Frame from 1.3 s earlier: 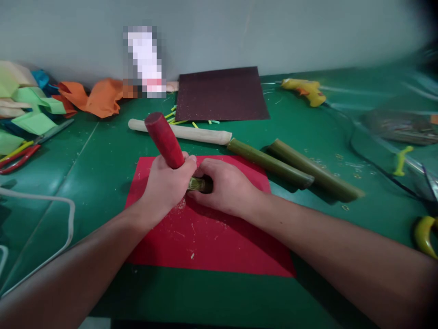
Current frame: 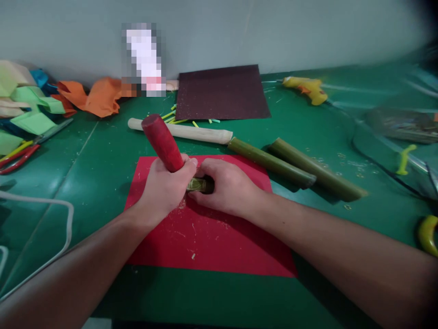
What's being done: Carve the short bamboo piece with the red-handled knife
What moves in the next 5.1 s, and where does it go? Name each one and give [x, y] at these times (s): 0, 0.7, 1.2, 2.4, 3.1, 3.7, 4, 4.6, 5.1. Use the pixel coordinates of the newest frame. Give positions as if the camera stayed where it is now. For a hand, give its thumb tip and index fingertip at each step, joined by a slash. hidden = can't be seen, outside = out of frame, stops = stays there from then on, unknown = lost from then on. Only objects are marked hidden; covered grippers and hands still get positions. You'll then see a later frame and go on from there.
red-handled carving knife: [166, 149] [167, 148] [179, 150] [165, 147] [168, 148] [166, 147] [176, 156] [170, 150] [160, 149]
left hand: [194, 163]/[183, 178] [194, 162]/[182, 175] [199, 164]/[194, 173] [193, 161]/[184, 175] [195, 162]/[186, 175] [194, 163]/[183, 176] [201, 166]/[194, 176] [198, 163]/[188, 176] [192, 165]/[184, 176]

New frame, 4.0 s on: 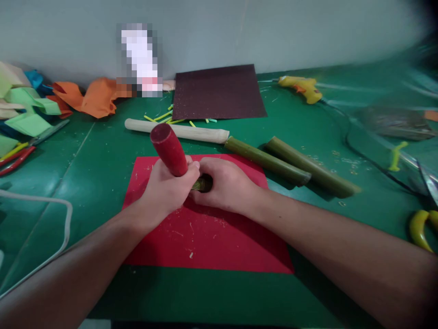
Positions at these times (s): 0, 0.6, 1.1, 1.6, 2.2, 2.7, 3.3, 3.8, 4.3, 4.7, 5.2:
red-handled carving knife: [172, 155] [167, 150] [157, 149] [173, 153] [166, 151] [163, 148] [168, 148] [168, 144] [176, 148] [176, 150] [159, 150]
left hand: [197, 165]/[191, 175] [195, 163]/[184, 175] [189, 164]/[180, 176] [197, 165]/[192, 175] [196, 162]/[185, 176] [192, 162]/[180, 176] [194, 168]/[183, 178] [193, 163]/[181, 174] [195, 166]/[189, 174] [197, 167]/[189, 175] [194, 155]/[184, 172]

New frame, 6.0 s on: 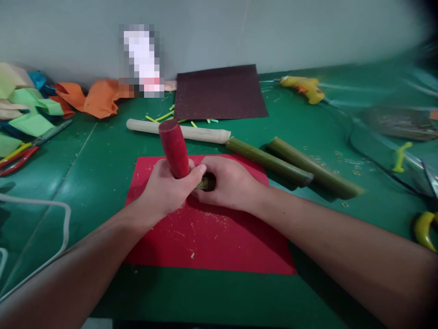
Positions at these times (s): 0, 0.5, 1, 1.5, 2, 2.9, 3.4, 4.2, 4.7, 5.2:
red-handled carving knife: [176, 154] [155, 150] [167, 154] [162, 155] [162, 153] [170, 158] [149, 148] [171, 153] [166, 152] [171, 157]
short green bamboo piece: [204, 184] [196, 184] [202, 183] [200, 182] [200, 184] [204, 184] [194, 184] [202, 183] [200, 183] [204, 184]
left hand: [203, 169]/[186, 184] [195, 157]/[184, 176] [200, 169]/[184, 183] [197, 165]/[188, 173] [198, 163]/[188, 179] [204, 167]/[191, 182] [193, 151]/[184, 169] [205, 164]/[190, 179] [197, 159]/[189, 172] [205, 169]/[190, 183]

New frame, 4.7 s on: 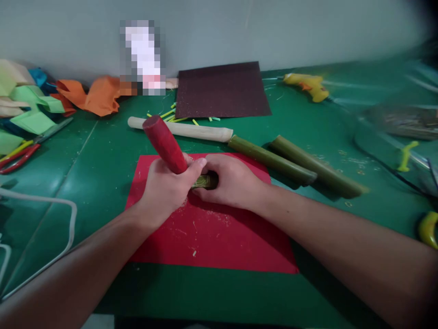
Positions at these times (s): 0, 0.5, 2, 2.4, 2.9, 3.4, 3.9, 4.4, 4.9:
red-handled carving knife: [168, 150] [173, 155] [172, 153] [162, 153] [161, 151] [175, 151] [173, 155] [158, 152] [169, 154]
left hand: [199, 158]/[191, 170] [207, 167]/[193, 182] [205, 165]/[192, 178] [202, 159]/[190, 175] [199, 156]/[190, 171] [205, 165]/[190, 179] [205, 168]/[190, 183] [198, 157]/[189, 174] [203, 163]/[192, 176]

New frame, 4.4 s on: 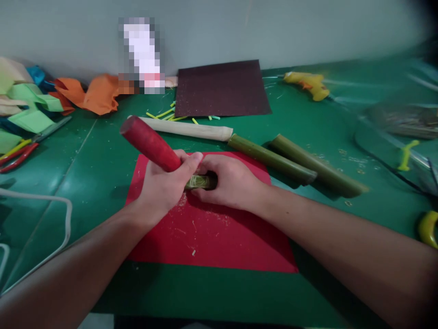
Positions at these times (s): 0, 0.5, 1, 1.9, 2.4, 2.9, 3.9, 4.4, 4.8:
red-handled carving knife: [157, 151] [168, 153] [174, 153] [141, 159] [151, 152] [149, 158] [139, 150] [155, 151] [159, 167]
short green bamboo piece: [198, 182] [202, 182] [206, 182] [194, 183] [195, 185] [195, 188] [193, 181] [192, 190] [199, 192]
left hand: [197, 156]/[188, 173] [202, 162]/[191, 175] [206, 165]/[194, 180] [183, 155]/[181, 167] [187, 156]/[182, 173] [186, 163]/[179, 181] [177, 157]/[172, 175] [197, 168]/[187, 180] [200, 180]/[192, 187]

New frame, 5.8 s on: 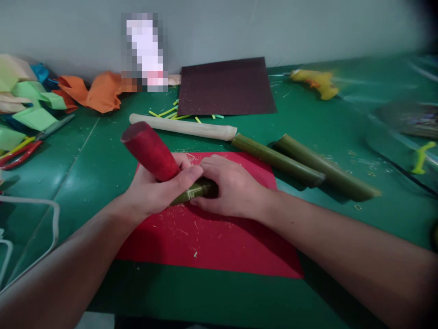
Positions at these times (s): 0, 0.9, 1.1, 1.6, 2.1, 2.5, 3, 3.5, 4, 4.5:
red-handled carving knife: [156, 157] [158, 151] [158, 151] [155, 151] [160, 153] [165, 160] [164, 174] [165, 184] [167, 179] [172, 192]
short green bamboo piece: [195, 192] [196, 188] [196, 187] [196, 185] [198, 184] [203, 183] [205, 180] [205, 175] stops
left hand: [199, 168]/[184, 187] [196, 157]/[186, 180] [196, 156]/[187, 178] [194, 151]/[186, 174] [197, 153]/[187, 175] [202, 158]/[191, 176] [201, 171]/[193, 184] [191, 175]/[196, 173] [194, 170]/[195, 174] [195, 178]/[197, 177]
right hand: [194, 196]/[197, 187] [197, 192]/[194, 185] [199, 192]/[197, 182] [196, 190]/[197, 182] [195, 190]/[193, 179] [196, 187]/[196, 179] [194, 184]/[201, 181] [198, 179]/[205, 177] [199, 178]/[209, 178] [200, 178]/[209, 179]

